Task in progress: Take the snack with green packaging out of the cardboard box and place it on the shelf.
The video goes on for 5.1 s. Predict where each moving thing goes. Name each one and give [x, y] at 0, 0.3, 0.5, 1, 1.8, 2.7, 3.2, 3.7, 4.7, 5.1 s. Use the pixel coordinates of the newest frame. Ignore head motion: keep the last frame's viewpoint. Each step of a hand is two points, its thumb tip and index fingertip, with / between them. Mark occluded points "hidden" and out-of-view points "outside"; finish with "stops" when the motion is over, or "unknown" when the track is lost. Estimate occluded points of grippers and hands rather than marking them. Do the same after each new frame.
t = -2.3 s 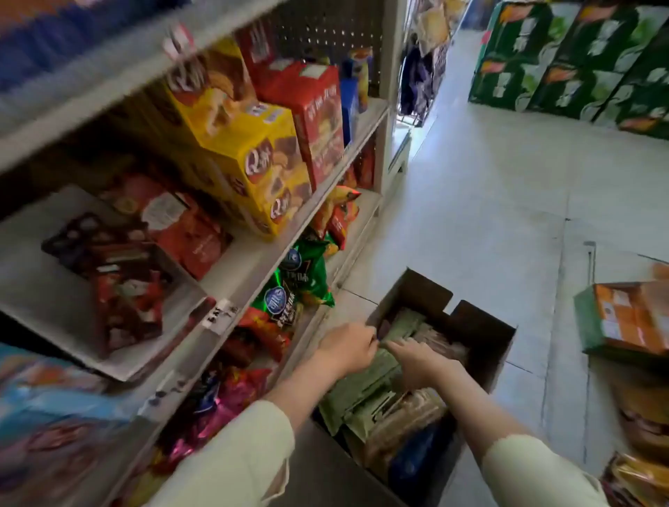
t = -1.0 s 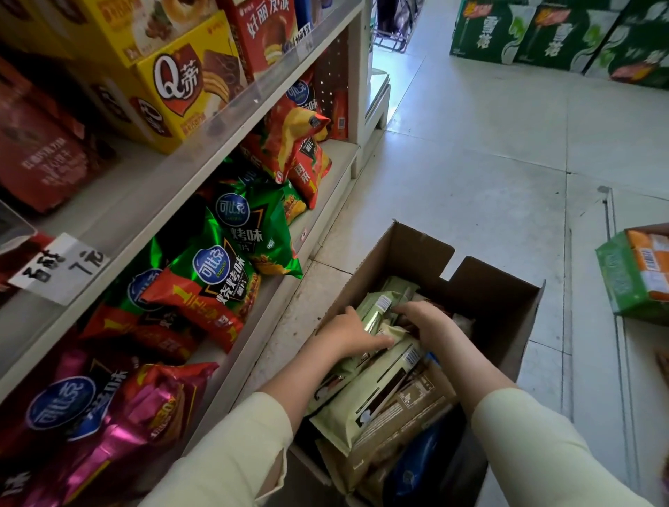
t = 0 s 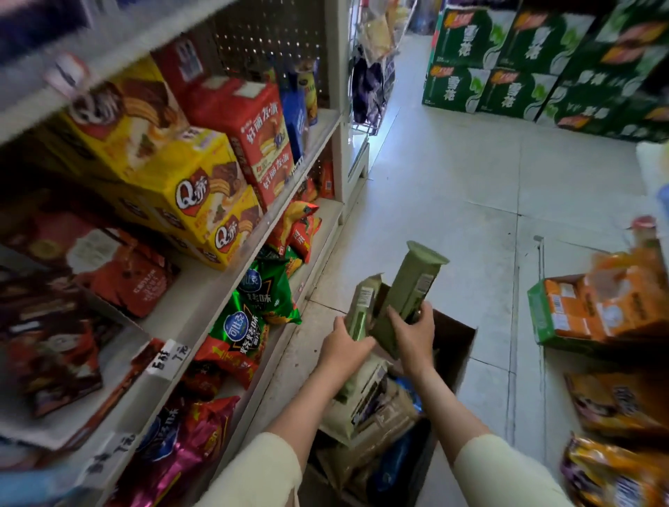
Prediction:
green snack pack: [359, 322] [360, 274] [354, 223] hidden hidden hidden hidden hidden hidden hidden
green snack pack: [407, 296] [422, 250] [476, 118] hidden hidden hidden hidden hidden hidden hidden
left hand: [372, 340]/[353, 323] [389, 304]/[364, 286] [396, 267]/[353, 231] unknown
right hand: [388, 308]/[401, 301] [387, 287]/[410, 276] [395, 248]/[429, 215] unknown

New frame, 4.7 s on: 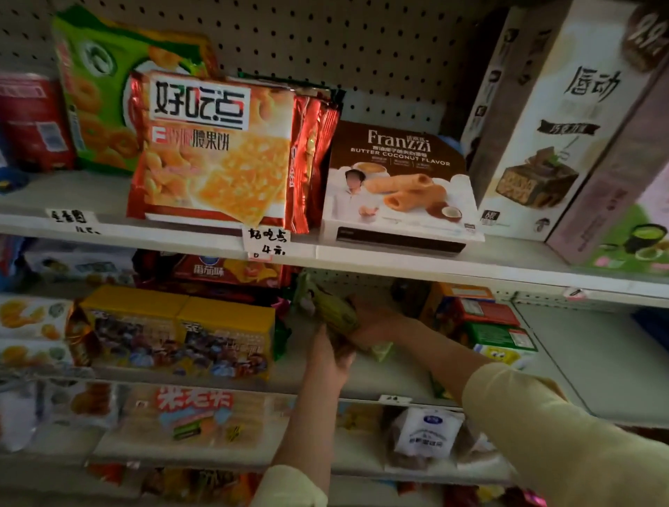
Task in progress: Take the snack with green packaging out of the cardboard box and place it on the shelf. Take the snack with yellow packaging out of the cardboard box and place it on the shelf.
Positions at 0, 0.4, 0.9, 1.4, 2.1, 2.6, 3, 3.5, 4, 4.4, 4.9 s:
green snack pack: [330, 320] [335, 309] [351, 313] [347, 313] [338, 296] hidden hidden hidden hidden hidden hidden
green snack pack: [343, 314] [342, 299] [347, 298] [345, 299] [340, 286] [331, 282] hidden hidden hidden hidden hidden
left hand: [331, 320]/[345, 322] [326, 307]/[303, 289] [330, 301]/[299, 291] [332, 308]/[301, 284] [323, 311]/[299, 285] [332, 308]/[317, 289] [348, 320]/[341, 305] [541, 454]/[532, 427] outside outside outside
right hand: [341, 340]/[342, 308] [350, 317]/[338, 286] [342, 317]/[342, 290] [347, 330]/[338, 279] [344, 304]/[342, 265] [339, 293]/[338, 267] [354, 344]/[345, 312] [544, 479]/[522, 438] outside outside outside

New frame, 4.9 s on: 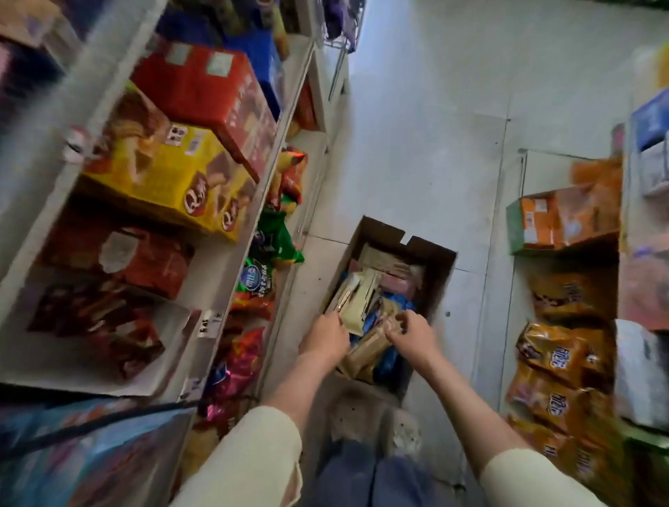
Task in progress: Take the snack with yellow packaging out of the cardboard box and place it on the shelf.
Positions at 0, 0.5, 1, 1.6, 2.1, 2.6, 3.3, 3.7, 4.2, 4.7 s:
pale yellow snack pack: [344, 295] [344, 295] [350, 295] [356, 294] [358, 285] [232, 401] hidden hidden hidden hidden
pale yellow snack pack: [362, 301] [362, 301] [367, 293] [373, 287] [385, 279] [264, 486] hidden hidden hidden hidden
left hand: [343, 324]/[343, 324] [344, 309]/[335, 294] [356, 304]/[335, 298] [365, 298]/[353, 303] [392, 296]/[355, 294] outside/[171, 392] unknown
right hand: [392, 326]/[394, 315] [356, 310]/[367, 300] [355, 303]/[371, 305] [365, 298]/[371, 296] [373, 316]/[380, 291] [261, 504]/[297, 490] unknown

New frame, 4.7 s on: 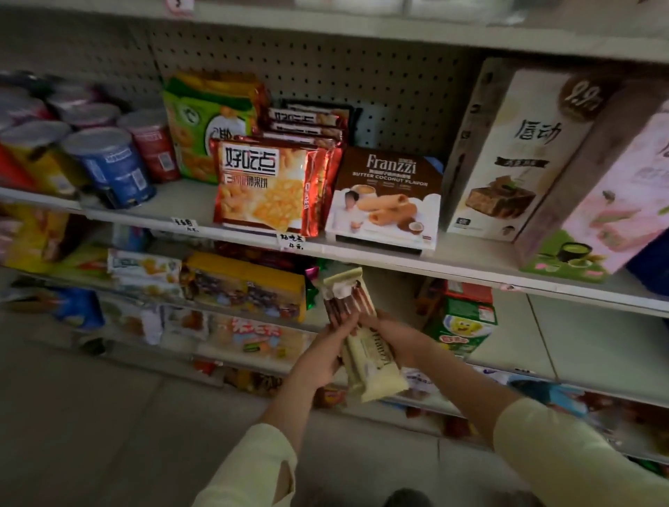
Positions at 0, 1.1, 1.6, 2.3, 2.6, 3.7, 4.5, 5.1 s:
pale yellow snack pack: [343, 335] [361, 285] [356, 282] [359, 282] [360, 280] [354, 280] hidden hidden
pale yellow snack pack: [365, 335] [366, 278] [360, 276] [361, 276] [363, 272] [358, 271] hidden hidden
left hand: [361, 315]/[361, 321] [369, 285]/[370, 277] [359, 280]/[360, 279] [356, 274]/[351, 270] [343, 272]/[353, 272] [353, 283]/[362, 289] [471, 332]/[468, 330] outside
right hand: [355, 317]/[350, 320] [364, 295]/[354, 261] [357, 287]/[350, 261] [362, 299]/[354, 259] [370, 285]/[356, 259] [368, 290]/[363, 254] [473, 322]/[457, 308] outside

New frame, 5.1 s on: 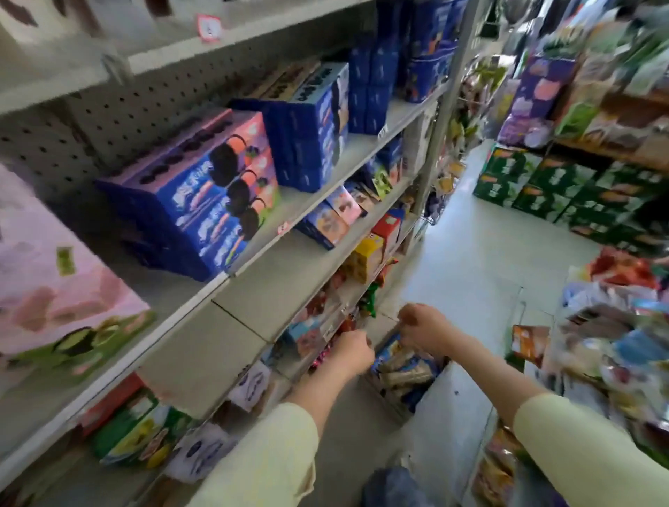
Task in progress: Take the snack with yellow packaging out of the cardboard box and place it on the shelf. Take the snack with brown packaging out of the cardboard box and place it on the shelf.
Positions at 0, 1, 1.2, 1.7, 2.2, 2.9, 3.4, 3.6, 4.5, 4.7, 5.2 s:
brown snack pack: hidden [413, 332] [413, 332] [413, 332] [413, 332] [414, 335] [419, 323] [415, 323] [442, 252] [457, 235] [421, 254]
brown snack pack: hidden [413, 363] [413, 363] [411, 362] [412, 361] [412, 361] [412, 361] [413, 359] [446, 272] [463, 252] [436, 261]
left hand: [369, 346]/[366, 345] [407, 338]/[400, 337] [403, 349]/[399, 347] [384, 376]/[376, 379] [397, 352]/[394, 348] [410, 361]/[404, 357] [410, 357]/[402, 355] [404, 357]/[397, 355] [426, 309]/[422, 306] [439, 295]/[435, 292] [410, 286]/[400, 290]
right hand: [403, 327]/[397, 318] [425, 350]/[424, 346] [423, 361]/[425, 358] [418, 365]/[416, 361] [410, 363]/[413, 358] [415, 362]/[422, 357] unknown

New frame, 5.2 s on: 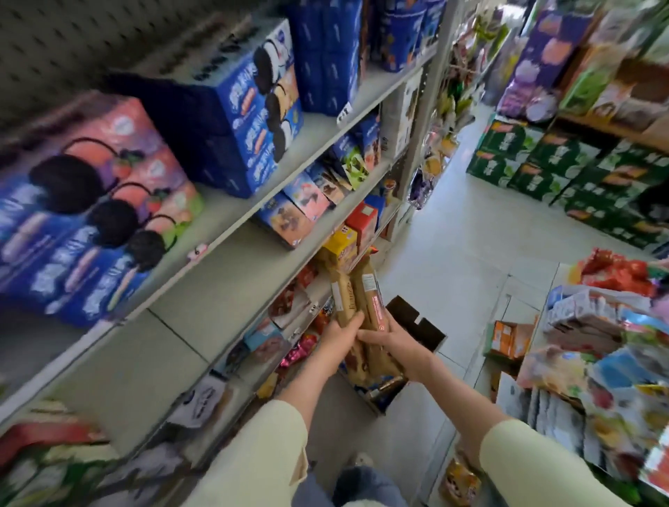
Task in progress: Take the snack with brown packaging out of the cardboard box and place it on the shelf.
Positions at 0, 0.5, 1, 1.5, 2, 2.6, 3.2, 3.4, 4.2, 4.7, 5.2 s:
brown snack pack: [347, 319] outside hidden hidden hidden hidden hidden hidden outside outside outside
brown snack pack: [374, 317] outside outside outside outside outside outside outside outside outside outside
left hand: [363, 311]/[355, 311] [182, 460]/[180, 456] outside outside outside outside outside outside outside outside outside
right hand: [356, 335]/[362, 305] [193, 469]/[223, 392] outside/[55, 506] outside outside outside outside outside outside outside outside

